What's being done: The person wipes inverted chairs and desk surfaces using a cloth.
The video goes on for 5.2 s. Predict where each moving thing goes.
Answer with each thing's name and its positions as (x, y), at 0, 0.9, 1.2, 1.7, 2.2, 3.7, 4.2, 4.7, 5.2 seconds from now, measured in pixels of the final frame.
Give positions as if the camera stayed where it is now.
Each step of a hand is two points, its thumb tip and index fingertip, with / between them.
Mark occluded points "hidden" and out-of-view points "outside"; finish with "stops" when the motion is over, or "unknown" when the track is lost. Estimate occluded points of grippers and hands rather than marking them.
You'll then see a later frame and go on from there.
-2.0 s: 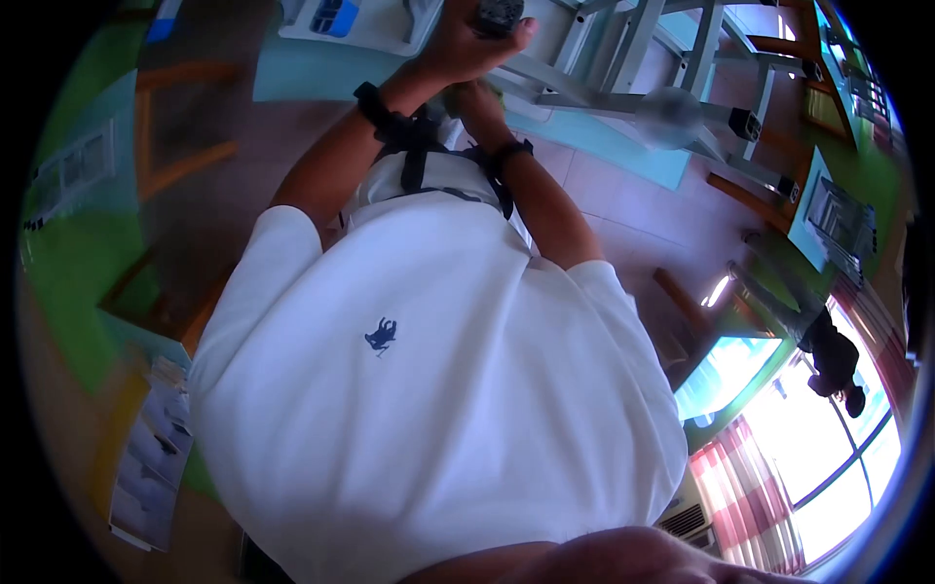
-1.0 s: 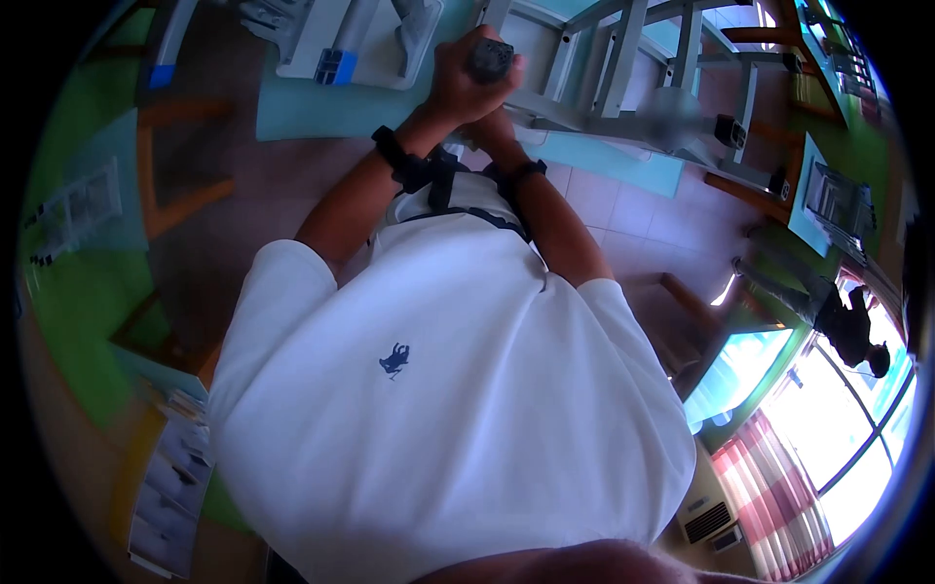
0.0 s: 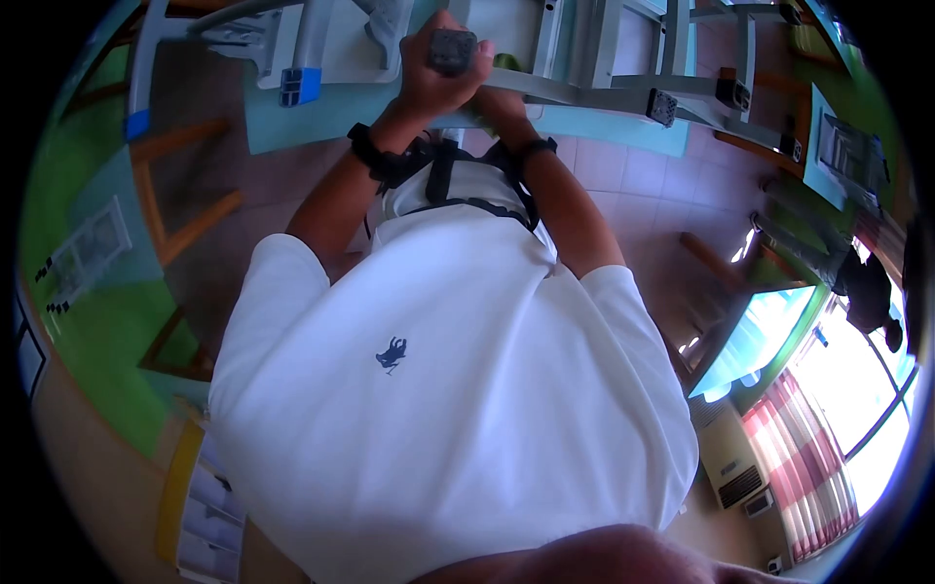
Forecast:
green cloth: (504, 66) (509, 106) (487, 102) (500, 108) (508, 122) (304, 110) (305, 78) (305, 34) (295, 47)
left hand: (488, 49)/(462, 51) (487, 49)/(460, 53) (487, 49)/(461, 51) (490, 51)/(461, 53) (499, 59)/(466, 54) (290, 97)/(299, 86) (159, 32)/(171, 25) (180, 12)/(195, 7) (179, 19)/(189, 19)
right hand: (473, 90)/(471, 84) (507, 123)/(513, 114) (458, 116)/(462, 105) (495, 119)/(501, 108) (501, 132)/(510, 117) (293, 105)/(307, 83) (284, 95)/(280, 78) (296, 57)/(293, 42) (267, 54)/(268, 47)

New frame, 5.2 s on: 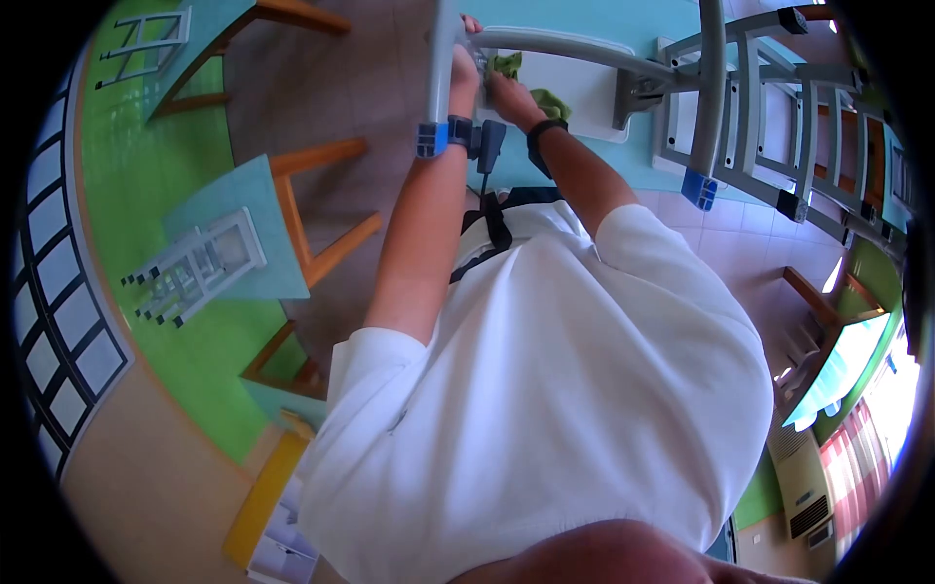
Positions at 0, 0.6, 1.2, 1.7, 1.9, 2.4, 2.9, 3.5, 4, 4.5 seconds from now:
green cloth: (529, 88) (591, 110) (552, 74) (516, 109) (583, 109) (584, 138) (566, 145) (538, 151) (513, 112) (546, 113)
left hand: (444, 19)/(462, 26) (444, 14)/(459, 21) (436, 38)/(458, 46) (431, 81)/(446, 89) (433, 77)/(448, 86) (429, 74)/(449, 78) (427, 77)/(445, 82) (426, 80)/(440, 78) (423, 75)/(439, 71) (431, 78)/(448, 80)
right hand: (495, 87)/(495, 80) (577, 129)/(573, 112) (545, 76)/(543, 61) (528, 137)/(519, 119) (576, 121)/(574, 101) (582, 147)/(577, 135) (566, 165)/(562, 152) (545, 181)/(539, 162) (516, 145)/(499, 115) (557, 106)/(565, 85)

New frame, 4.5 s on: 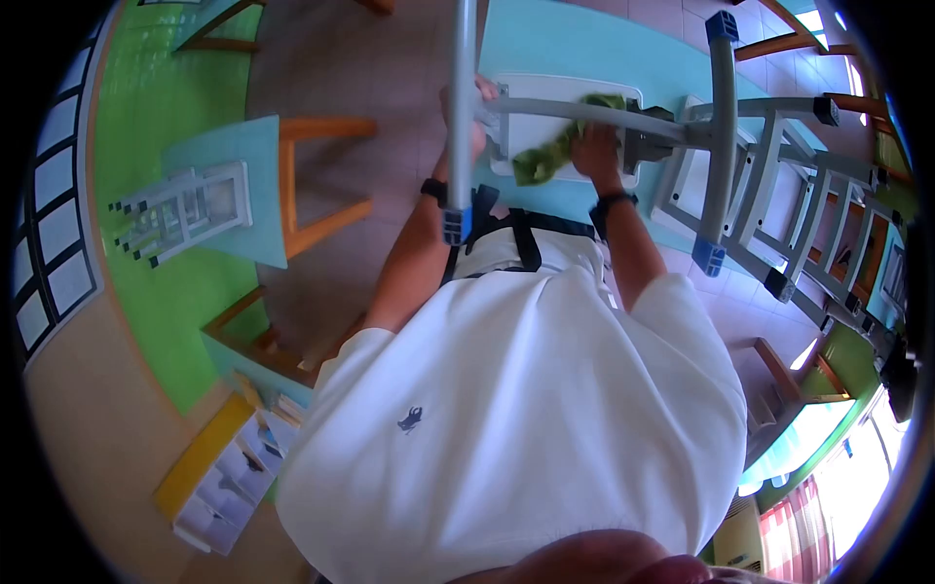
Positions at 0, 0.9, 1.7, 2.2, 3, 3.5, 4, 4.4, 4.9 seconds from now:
green cloth: (562, 143) (383, 179) (272, 79) outside outside outside outside outside outside
left hand: (465, 83)/(481, 88) (369, 189)/(368, 157) (259, 92)/(263, 94) outside/(250, 1) outside outside outside/(220, 1) outside outside
right hand: (574, 138)/(587, 120) (374, 175)/(382, 180) (278, 84)/(281, 72) (287, 3)/(299, 6) outside outside outside outside outside

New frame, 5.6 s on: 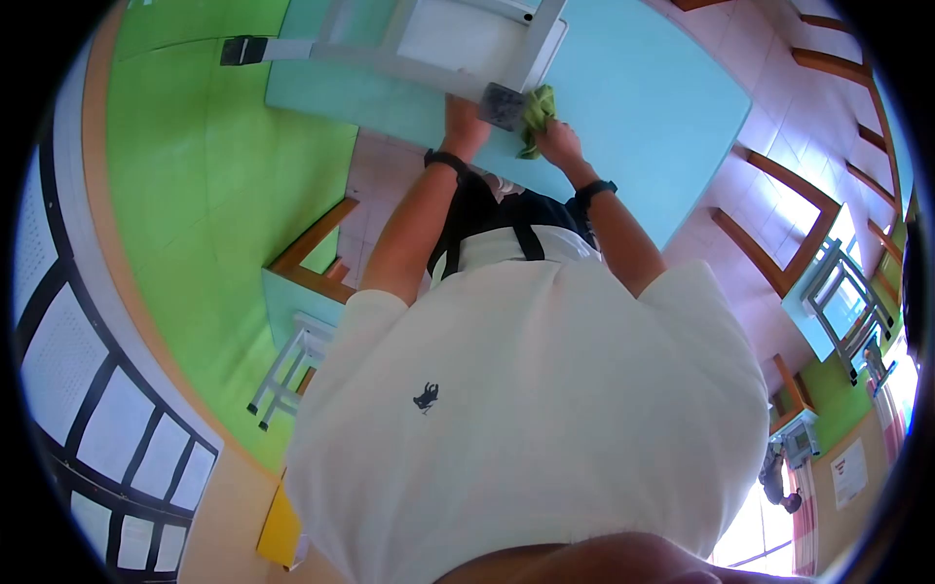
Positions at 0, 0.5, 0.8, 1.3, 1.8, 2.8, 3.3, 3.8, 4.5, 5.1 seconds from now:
green cloth: (536, 117) (555, 53) (533, 97) (540, 95) (532, 115) (445, 101) (344, 81) (339, 65) (362, 42) outside
gray four-legged stool with black feet: (453, 41) (451, 52) (461, 51) (464, 53) (463, 31) (463, 31) (463, 31) (473, 31) (467, 34) (485, 56)
left hand: (491, 101)/(483, 79) (489, 103)/(481, 80) (483, 106)/(478, 80) (502, 109)/(482, 83) (530, 149)/(507, 109) (416, 121)/(418, 93) (360, 102)/(348, 73) (331, 95)/(320, 75) (350, 42)/(355, 21) outside
right hand: (535, 132)/(543, 127) (559, 54)/(562, 44) (533, 99)/(539, 92) (547, 99)/(549, 91) (530, 147)/(532, 137) (438, 127)/(439, 98) (377, 95)/(382, 81) (437, 45)/(465, 20) (440, 34)/(474, 20) (462, 48)/(489, 33)

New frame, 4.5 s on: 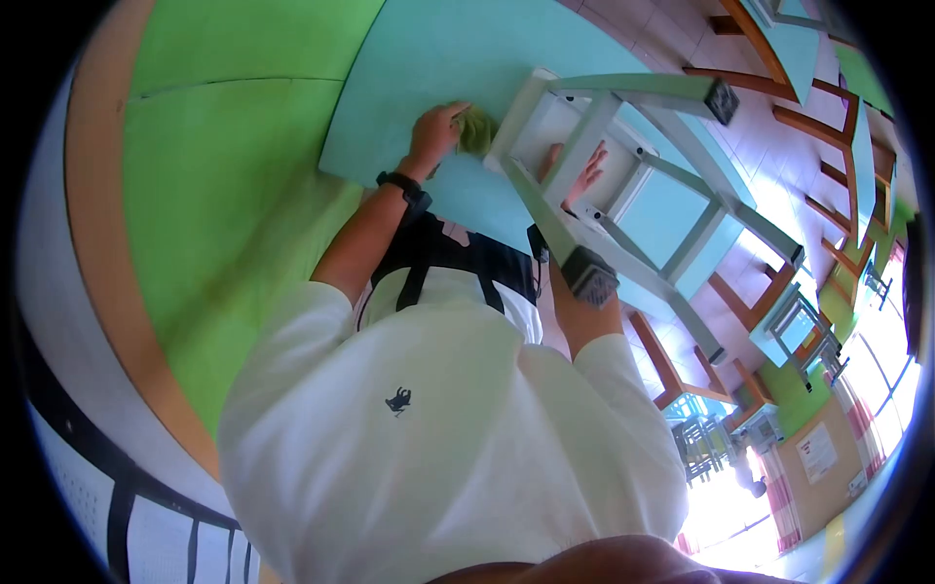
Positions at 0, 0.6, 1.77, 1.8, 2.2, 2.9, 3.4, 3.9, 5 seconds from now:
green cloth: (473, 130) (536, 81) (529, 110) (525, 115) (523, 129) (521, 101) (489, 166) (506, 138) (549, 201)
left hand: (455, 123)/(468, 100) (526, 92)/(540, 80) (518, 106)/(527, 93) (515, 112)/(525, 98) (512, 121)/(518, 113) (511, 90)/(531, 85) (491, 157)/(498, 151) (494, 129)/(512, 126) (503, 173)/(516, 149)
right hand: (561, 146)/(594, 140) (560, 152)/(591, 145) (570, 152)/(593, 138) (570, 152)/(593, 138) (566, 150)/(591, 138) (567, 151)/(590, 139) (567, 151)/(593, 142) (523, 223)/(551, 209) (562, 203)/(584, 213)

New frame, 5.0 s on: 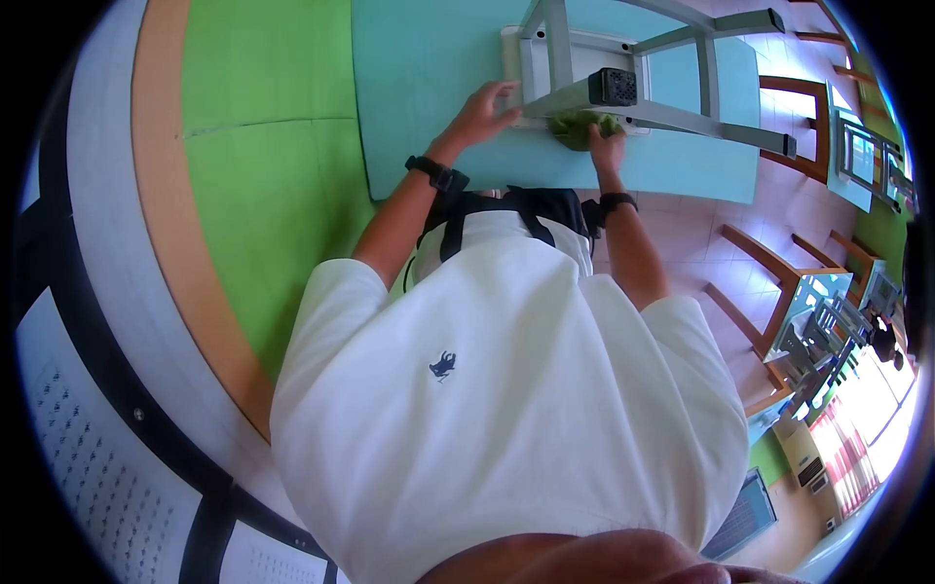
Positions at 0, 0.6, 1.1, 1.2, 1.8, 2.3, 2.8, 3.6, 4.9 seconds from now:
green cloth: (580, 130) (607, 134) (548, 140) (581, 141) (564, 150) (683, 166) (636, 166) (652, 158) (630, 170)
gray four-legged stool with black feet: (611, 73) (612, 78) (614, 76) (612, 75) (590, 66) (584, 77) (579, 69) (573, 69) (591, 72)
left hand: (520, 110)/(518, 87) (529, 108)/(543, 86) (579, 119)/(574, 101) (583, 117)/(574, 101) (548, 90)/(540, 81) (553, 85)/(535, 70) (543, 88)/(532, 86) (541, 88)/(530, 84) (481, 123)/(447, 107)
right hand: (591, 124)/(616, 125) (623, 140)/(633, 131) (572, 147)/(569, 130) (604, 152)/(606, 131) (587, 156)/(584, 134) (694, 180)/(699, 161) (653, 179)/(656, 161) (645, 185)/(650, 156) (631, 180)/(650, 155)

